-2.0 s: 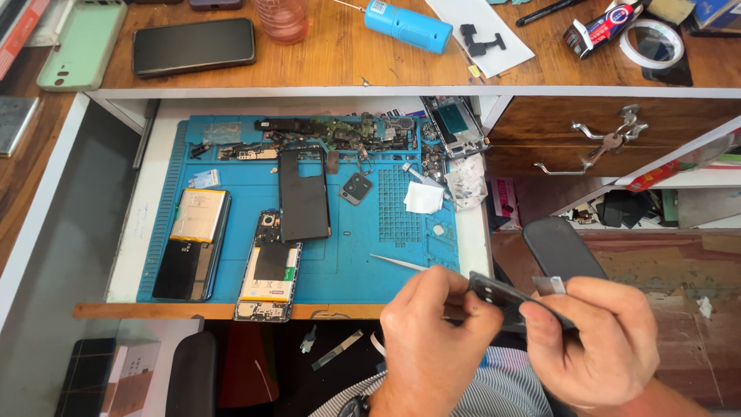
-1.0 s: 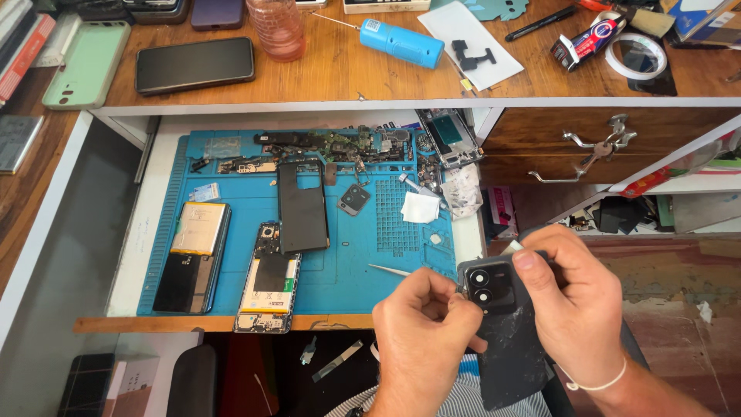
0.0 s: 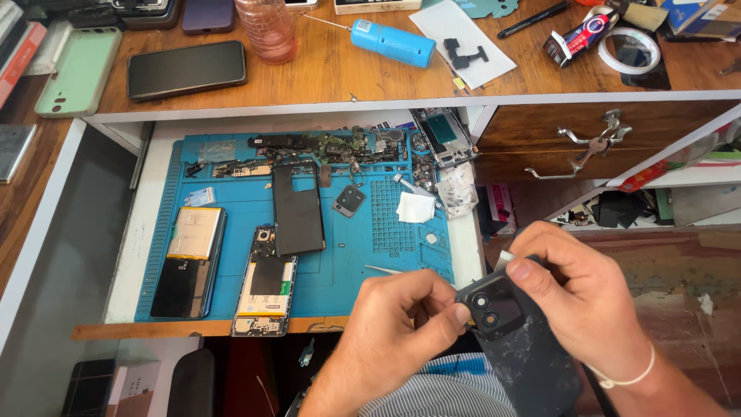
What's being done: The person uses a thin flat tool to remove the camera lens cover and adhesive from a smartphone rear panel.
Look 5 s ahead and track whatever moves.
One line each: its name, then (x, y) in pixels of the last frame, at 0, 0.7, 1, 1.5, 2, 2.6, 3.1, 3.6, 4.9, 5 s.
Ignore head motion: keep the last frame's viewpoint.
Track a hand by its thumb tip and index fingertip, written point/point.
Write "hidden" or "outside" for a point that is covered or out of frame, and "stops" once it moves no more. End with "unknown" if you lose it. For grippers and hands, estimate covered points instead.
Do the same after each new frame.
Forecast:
black phone rear panel: (521, 347) (534, 358) (522, 353) (505, 342) (501, 348) (507, 351) (506, 350) (504, 349) (520, 369) (524, 374)
square black camera lens cover: (493, 308) (498, 316) (486, 309) (474, 288) hidden hidden (487, 284) (499, 282) (506, 315) (520, 323)
thin flat metal blade: (504, 261) (490, 267) (484, 270) (474, 275) (463, 252) (465, 256) (473, 253) (486, 247) (500, 282) (516, 292)
left hand: (465, 310)/(452, 319) (471, 316)/(475, 316) (467, 312)/(473, 310) (471, 303)/(473, 298) (477, 296)/(485, 299) (472, 295)/(484, 294) (471, 297)/(483, 294) (463, 300)/(472, 296) (449, 333)/(454, 341) (461, 347)/(466, 353)
right hand: (511, 266)/(517, 276) (493, 260)/(482, 296) (477, 269)/(463, 294) (480, 308)/(459, 266) (489, 295)/(463, 267) (497, 291)/(468, 269) (502, 287)/(474, 268) (514, 275)/(480, 267) (519, 291)/(510, 298) (529, 303)/(522, 309)

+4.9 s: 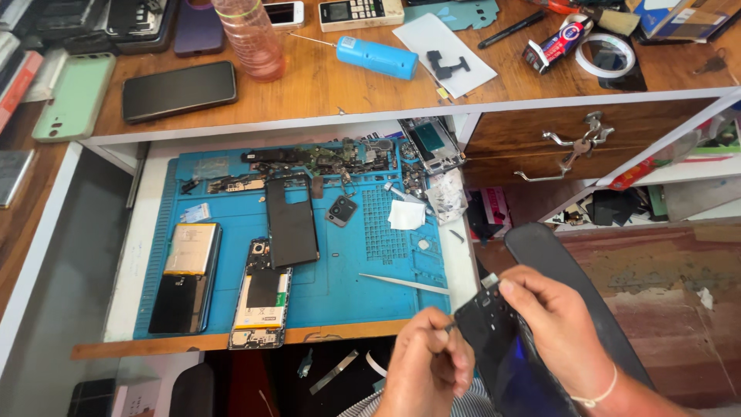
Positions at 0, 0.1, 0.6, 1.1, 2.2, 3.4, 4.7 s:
black phone rear panel: (512, 365) (515, 369) (538, 330) (507, 352) (482, 365) (473, 361) (469, 355)
square black camera lens cover: (496, 313) (510, 320) (516, 284) (481, 309) (480, 323) (475, 313) (474, 303)
thin flat metal blade: (490, 280) (505, 290) (519, 252) (478, 267) (485, 284) (481, 273) (475, 264)
left hand: (441, 333)/(446, 340) (454, 346)/(459, 352) (448, 327)/(455, 330) (449, 300)/(454, 296) (454, 308)/(449, 305) (452, 319)/(450, 300) (457, 329)/(447, 306)
right hand: (508, 289)/(500, 296) (518, 300)/(512, 306) (527, 266)/(525, 265) (492, 290)/(482, 284) (497, 305)/(491, 299) (487, 290)/(486, 292) (495, 277)/(479, 280)

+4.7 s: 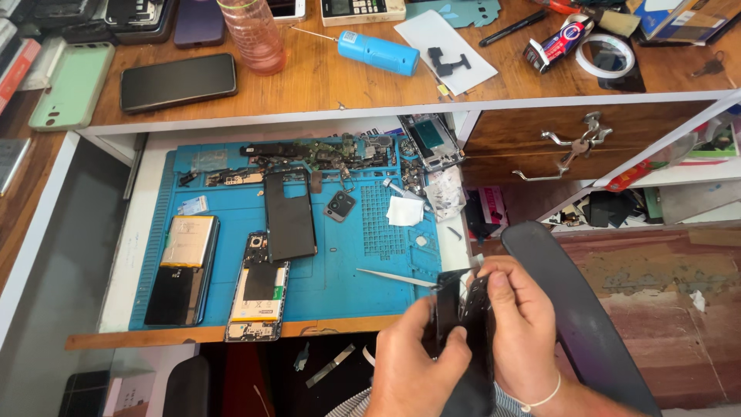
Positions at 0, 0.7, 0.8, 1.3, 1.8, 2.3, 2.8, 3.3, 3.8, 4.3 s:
black phone rear panel: (468, 353) (427, 351) (430, 357) (428, 365) (412, 366) (419, 368) (409, 333) (517, 269) hidden hidden
square black camera lens cover: (474, 301) (436, 313) (440, 324) (454, 325) (468, 326) (471, 326) (535, 281) (646, 183) (546, 231) (471, 284)
thin flat metal blade: (476, 263) hidden hidden hidden hidden hidden hidden hidden hidden (496, 241)
left hand: (456, 327)/(447, 304) (426, 322)/(415, 321) (429, 328)/(415, 326) (429, 338)/(420, 332) (416, 325)/(419, 316) (418, 321)/(410, 312) (414, 294)/(400, 291) (522, 236)/(509, 229) (490, 237)/(473, 202) (452, 293)/(456, 277)
right hand: (496, 276)/(479, 279) (454, 329)/(438, 291) (453, 335)/(440, 301) (460, 350)/(452, 328) (497, 334)/(485, 319) (489, 312)/(476, 311) (542, 271)/(533, 269) (666, 175)/(650, 184) (558, 239)/(556, 226) (515, 278)/(501, 255)

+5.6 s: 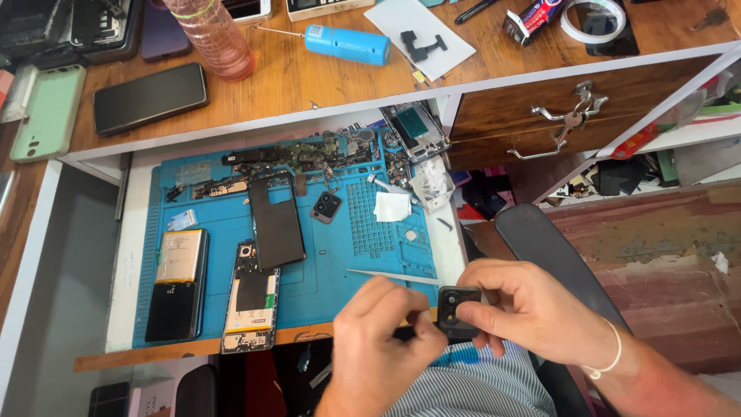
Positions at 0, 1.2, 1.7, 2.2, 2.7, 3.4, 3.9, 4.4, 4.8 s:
square black camera lens cover: (460, 309) (444, 306) (441, 308) (434, 306) (434, 306) (431, 306) (424, 297) stops
thin flat metal blade: hidden hidden hidden hidden hidden (469, 297) (483, 327) hidden hidden
left hand: (421, 316)/(416, 311) (445, 325)/(421, 274) (439, 327)/(422, 278) (437, 325)/(407, 278) (438, 319)/(410, 293) (436, 315)/(403, 283) (427, 305)/(399, 276) (424, 302)/(396, 287) (427, 299)/(392, 281)
right hand: (463, 310)/(456, 311) (473, 302)/(460, 319) (473, 304)/(453, 316) (463, 311)/(456, 311) (443, 303)/(465, 301) (464, 306)/(479, 303) (483, 340)/(494, 330) (474, 322)/(478, 316) (461, 296)/(459, 289)

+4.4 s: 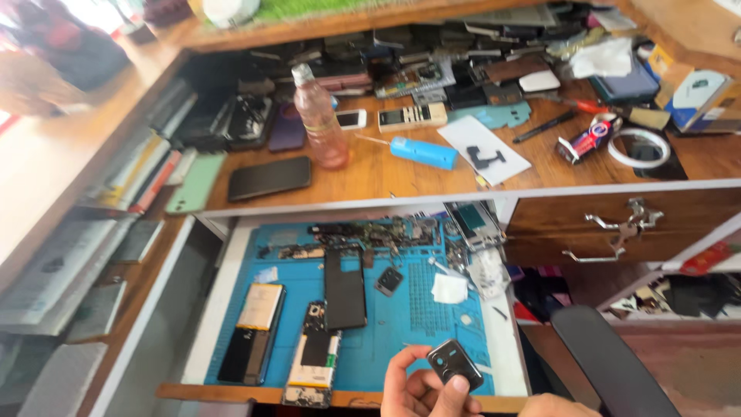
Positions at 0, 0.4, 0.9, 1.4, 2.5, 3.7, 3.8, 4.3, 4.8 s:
square black camera lens cover: (455, 366) (456, 365) (462, 363) hidden (450, 370) (485, 353) (486, 358) (485, 375) (500, 350)
right hand: (509, 396)/(513, 392) (495, 369)/(494, 362) (493, 375)/(498, 371) (493, 364)/(515, 372) (526, 404)/(525, 407) (500, 367)/(503, 383) (497, 375)/(502, 388) (489, 388)/(500, 391) (511, 362)/(517, 379)

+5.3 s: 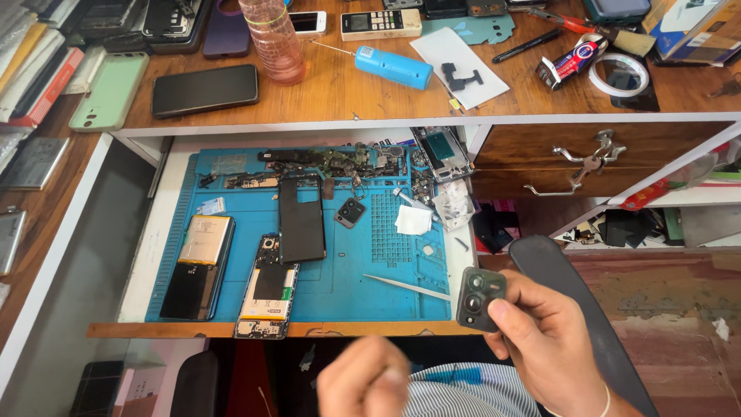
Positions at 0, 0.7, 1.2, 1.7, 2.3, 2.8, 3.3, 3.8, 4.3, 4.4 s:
square black camera lens cover: (482, 299) (466, 329) (472, 320) (466, 329) (457, 341) (461, 337) (466, 341) (442, 357) (418, 373) (405, 362)
left hand: (394, 376)/(389, 383) (436, 344)/(426, 345) (394, 361)/(392, 356) (437, 347)/(440, 345) (434, 346)/(427, 340) (428, 343)/(419, 339) (456, 414)/(454, 408) (429, 406)/(403, 357) (402, 373)/(401, 364) (388, 358)/(395, 349)
right hand: (498, 303)/(488, 317) (473, 336)/(489, 339) (485, 325)/(485, 339) (481, 336)/(479, 346) (473, 350)/(478, 349) (474, 346)/(477, 342) (485, 347)/(480, 356) (484, 398)/(478, 393) (420, 258)/(408, 250) (423, 262)/(407, 253)

